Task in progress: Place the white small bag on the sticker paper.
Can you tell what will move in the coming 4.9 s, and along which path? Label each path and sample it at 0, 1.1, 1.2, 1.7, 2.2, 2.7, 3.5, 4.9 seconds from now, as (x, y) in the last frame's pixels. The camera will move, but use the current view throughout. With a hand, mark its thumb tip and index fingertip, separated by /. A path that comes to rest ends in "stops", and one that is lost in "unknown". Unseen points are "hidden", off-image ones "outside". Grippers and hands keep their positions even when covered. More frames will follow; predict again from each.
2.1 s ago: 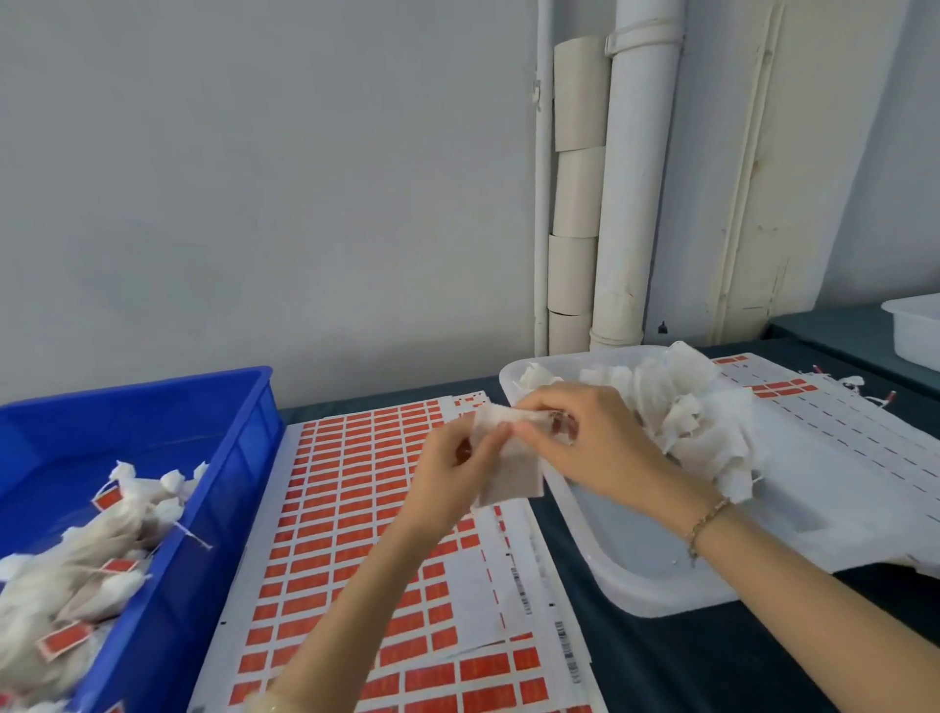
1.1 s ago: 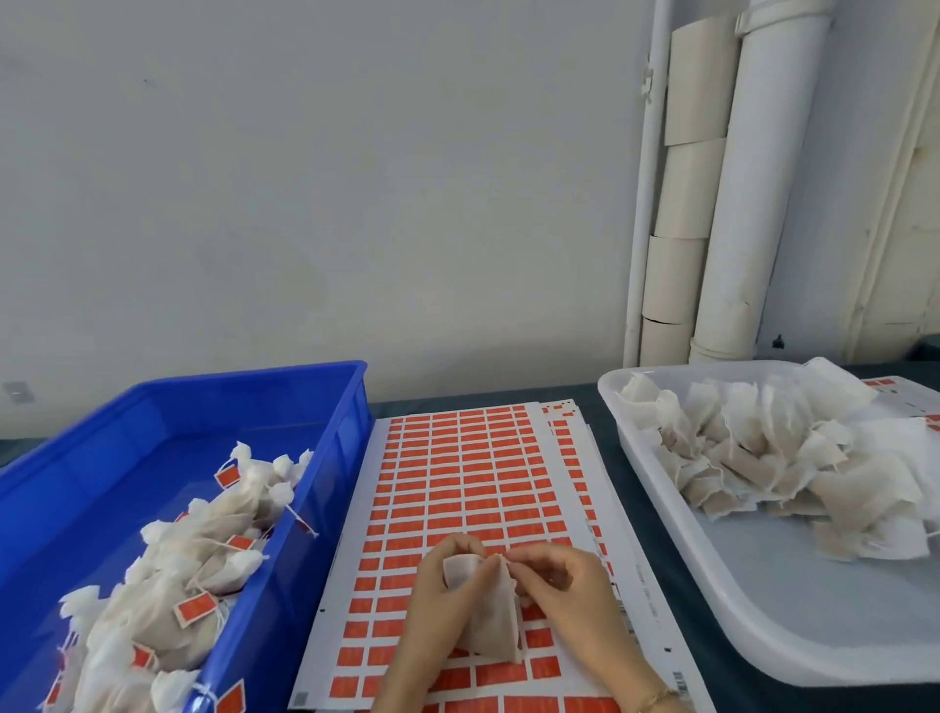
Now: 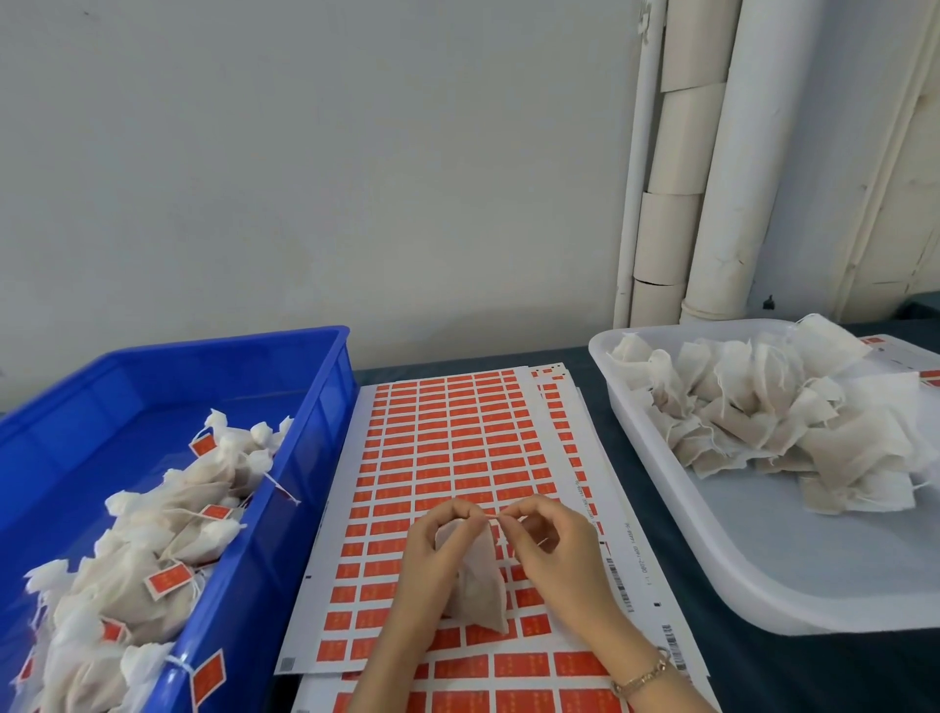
small white drawstring bag: (477, 579) (479, 581) (478, 580) (485, 579) (459, 521) (473, 521) (463, 522) (479, 541)
left hand: (487, 512)/(491, 520) (498, 511)/(501, 544) (495, 512)/(499, 543) (495, 518)/(506, 570) (460, 497)/(478, 477) (480, 526)/(486, 489) (454, 498)/(474, 501) (475, 502)/(477, 506)
right hand: (496, 518)/(499, 517) (536, 493)/(538, 491) (538, 493)/(539, 488) (561, 479)/(562, 475) (515, 512)/(518, 511) (488, 533)/(488, 536) (496, 521)/(496, 525) (485, 524)/(493, 515)

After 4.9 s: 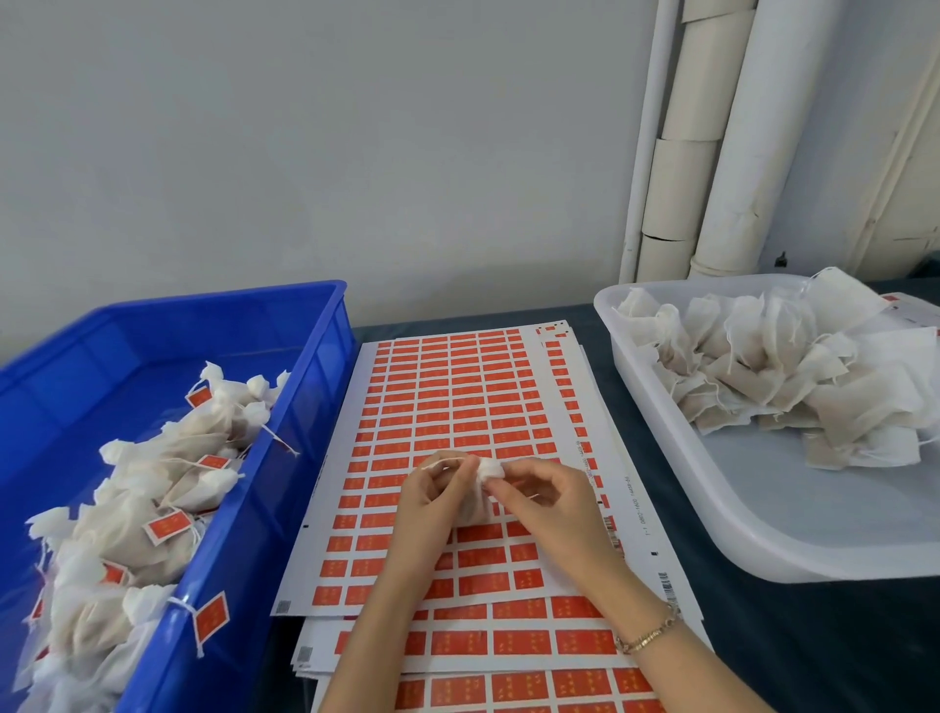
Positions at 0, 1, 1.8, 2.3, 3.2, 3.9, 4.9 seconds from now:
left hand: (475, 455)/(477, 459) (473, 454)/(480, 462) (487, 468)/(500, 471) (488, 469)/(489, 462) (484, 463)/(496, 463) (488, 471)/(482, 458) (494, 471)/(502, 465)

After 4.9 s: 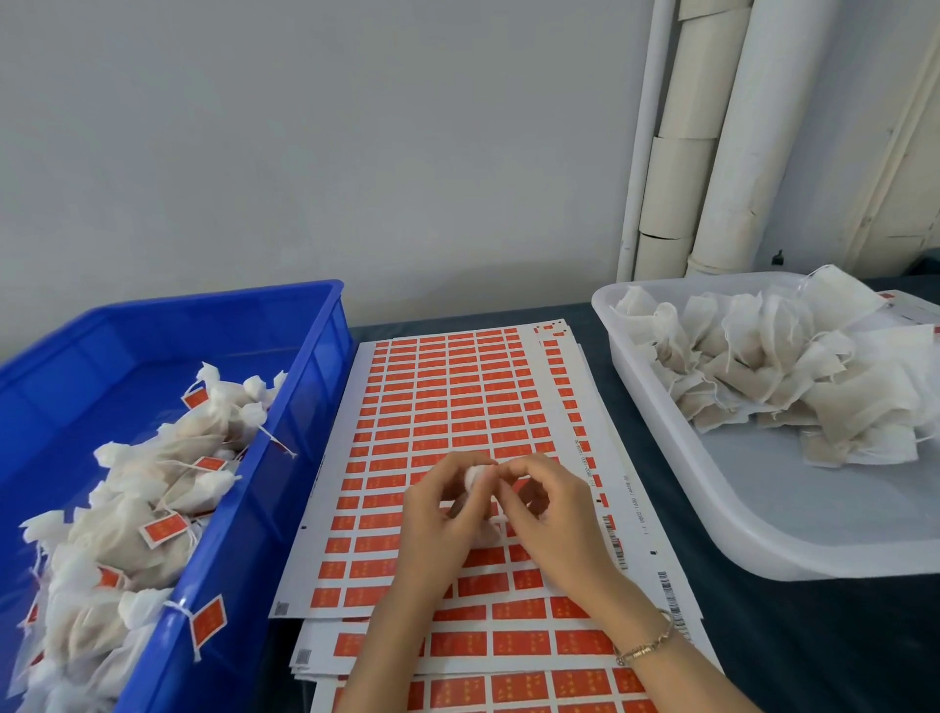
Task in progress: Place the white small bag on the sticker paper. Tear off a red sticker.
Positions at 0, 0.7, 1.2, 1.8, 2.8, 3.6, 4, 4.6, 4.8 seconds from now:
small white drawstring bag: (479, 506) (476, 513) (483, 517) (473, 514) (457, 495) (460, 493) (462, 493) (455, 498) (450, 496)
sheet of red stickers: (442, 450) (442, 450) (442, 450) (442, 450) (455, 437) stops
left hand: (493, 470)/(501, 464) (491, 468)/(499, 476) (500, 471)/(511, 483) (483, 463)/(491, 462) (520, 485)/(507, 446) (511, 487)/(505, 457) (511, 488)/(507, 456) (493, 466)/(490, 454) (482, 461)/(482, 452)
right hand: (488, 482)/(489, 470) (518, 460)/(518, 451) (537, 447)/(540, 440) (559, 463)/(558, 438) (526, 456)/(518, 471) (524, 460)/(516, 482) (524, 459)/(519, 489) (540, 447)/(532, 453) (554, 444)/(549, 448)

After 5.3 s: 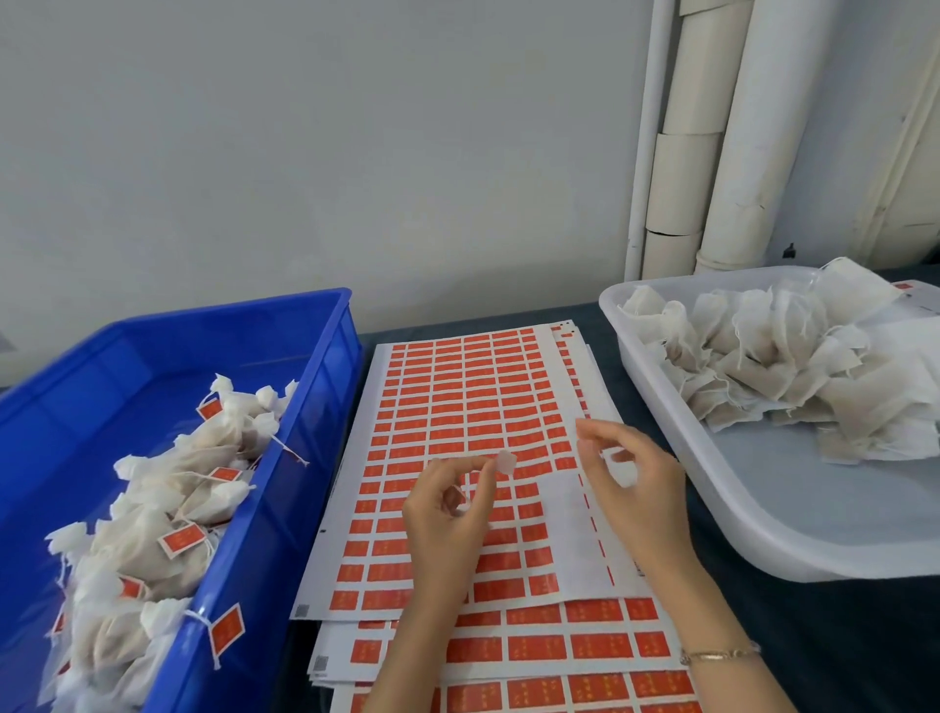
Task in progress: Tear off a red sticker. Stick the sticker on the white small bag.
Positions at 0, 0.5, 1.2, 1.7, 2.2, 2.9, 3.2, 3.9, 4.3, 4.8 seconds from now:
small white drawstring bag: (458, 501) (472, 513) (479, 502) (487, 507) (491, 509) (485, 504) (484, 507) (484, 506) (488, 512) (483, 524)
red sticker: (502, 463) (548, 468) (540, 457) (568, 453) (540, 475) (532, 489) (530, 489) (528, 487) (533, 479) (523, 483)
left hand: (496, 464)/(494, 456) (492, 465)/(508, 454) (497, 473)/(502, 469) (522, 484)/(523, 482) (533, 495)/(535, 490) (522, 483)/(525, 479) (522, 484)/(525, 483) (520, 481)/(523, 479) (525, 482)/(532, 482) (507, 473)/(521, 494)
right hand: (572, 442)/(575, 423) (538, 458)/(547, 436) (548, 444)/(507, 485) (569, 434)/(563, 441) (540, 465)/(542, 456) (531, 475)/(531, 464) (527, 475)/(532, 463) (529, 477)/(535, 455) (532, 473)/(536, 462) (524, 481)/(523, 470)

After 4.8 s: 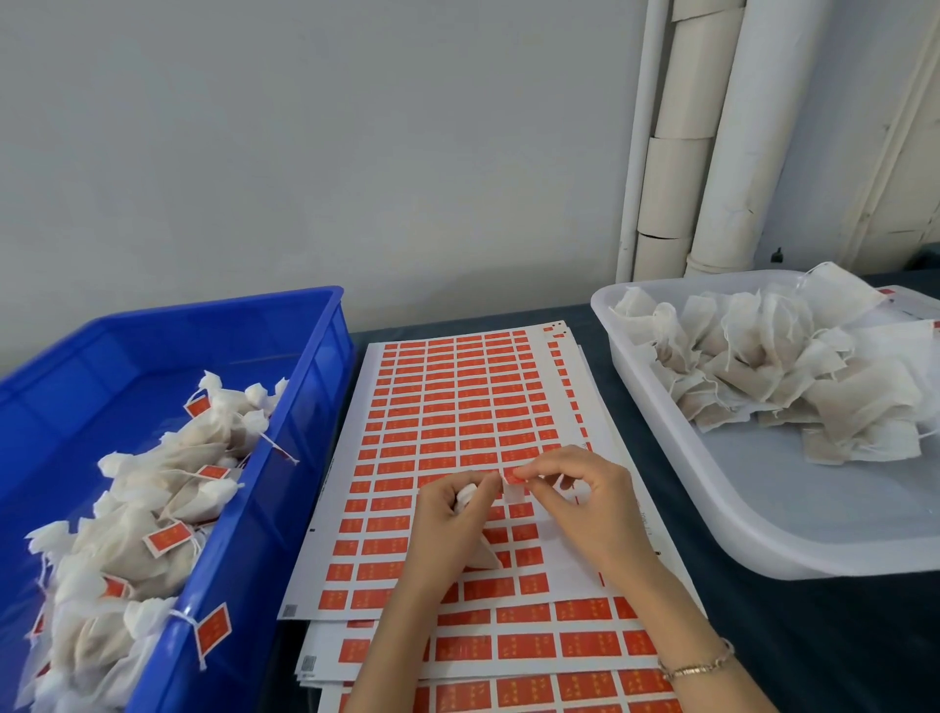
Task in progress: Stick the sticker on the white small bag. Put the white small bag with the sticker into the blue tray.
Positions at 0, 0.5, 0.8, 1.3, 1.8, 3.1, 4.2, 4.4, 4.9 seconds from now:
small white drawstring bag: (474, 523) (475, 523) (474, 522) (476, 522) (480, 517) (422, 439) (177, 445) stops
left hand: (498, 472)/(513, 493) (494, 467)/(513, 493) (496, 466)/(509, 483) (503, 471)/(513, 481) (510, 484)/(514, 475) (416, 429)/(415, 411) (330, 373)/(348, 354) (523, 362)/(538, 354) (808, 417)/(826, 418)
right hand: (515, 480)/(515, 469) (514, 488)/(510, 475) (515, 492)/(507, 482) (509, 483)/(520, 468) (518, 479)/(522, 476) (406, 426)/(409, 419) (317, 454)/(311, 444) (498, 442)/(500, 459) (864, 427)/(850, 425)

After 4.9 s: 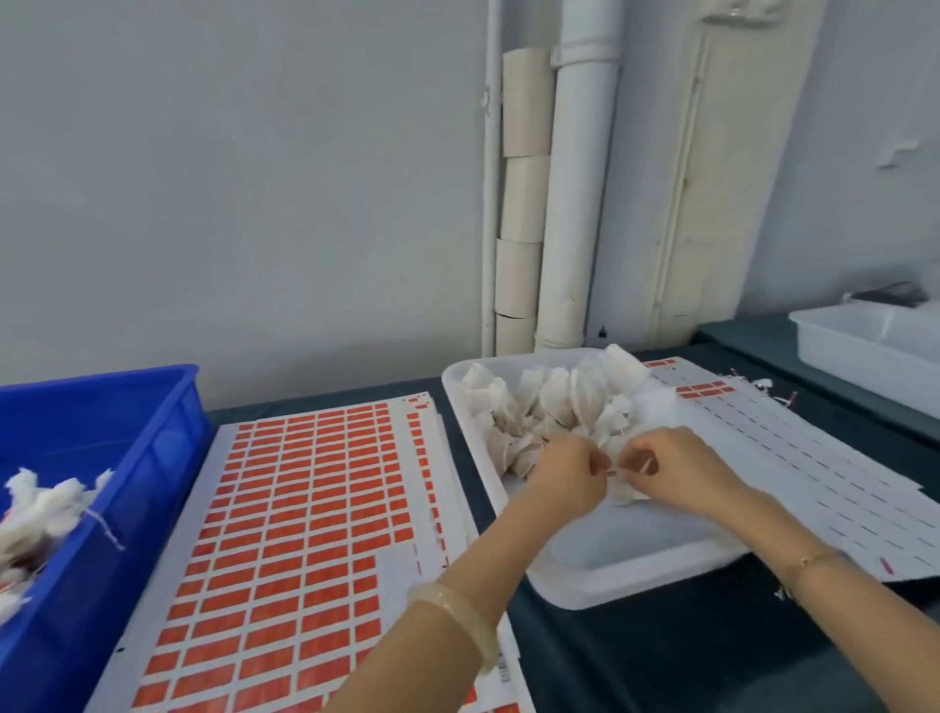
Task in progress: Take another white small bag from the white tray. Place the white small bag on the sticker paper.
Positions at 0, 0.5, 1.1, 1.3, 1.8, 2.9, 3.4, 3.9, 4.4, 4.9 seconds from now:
small white drawstring bag: (624, 482) (637, 487) (584, 436) (507, 441) (343, 550) (365, 557) (343, 583) (339, 598) (339, 597) (360, 598)
left hand: (588, 468)/(603, 468) (626, 514)/(620, 502) (576, 437)/(583, 425) (503, 426)/(501, 416) (352, 517)/(347, 514) (355, 534)/(352, 539) (355, 531)/(354, 534) (352, 533)/(350, 539) (348, 538)/(367, 548) (364, 533)/(392, 555)
right hand: (625, 473)/(617, 473) (658, 469)/(643, 473) (586, 410)/(584, 411) (505, 398)/(503, 402) (346, 523)/(351, 500) (379, 494)/(380, 496) (359, 536)/(353, 519) (360, 545)/(358, 532) (366, 537)/(366, 522) (415, 501)/(417, 494)

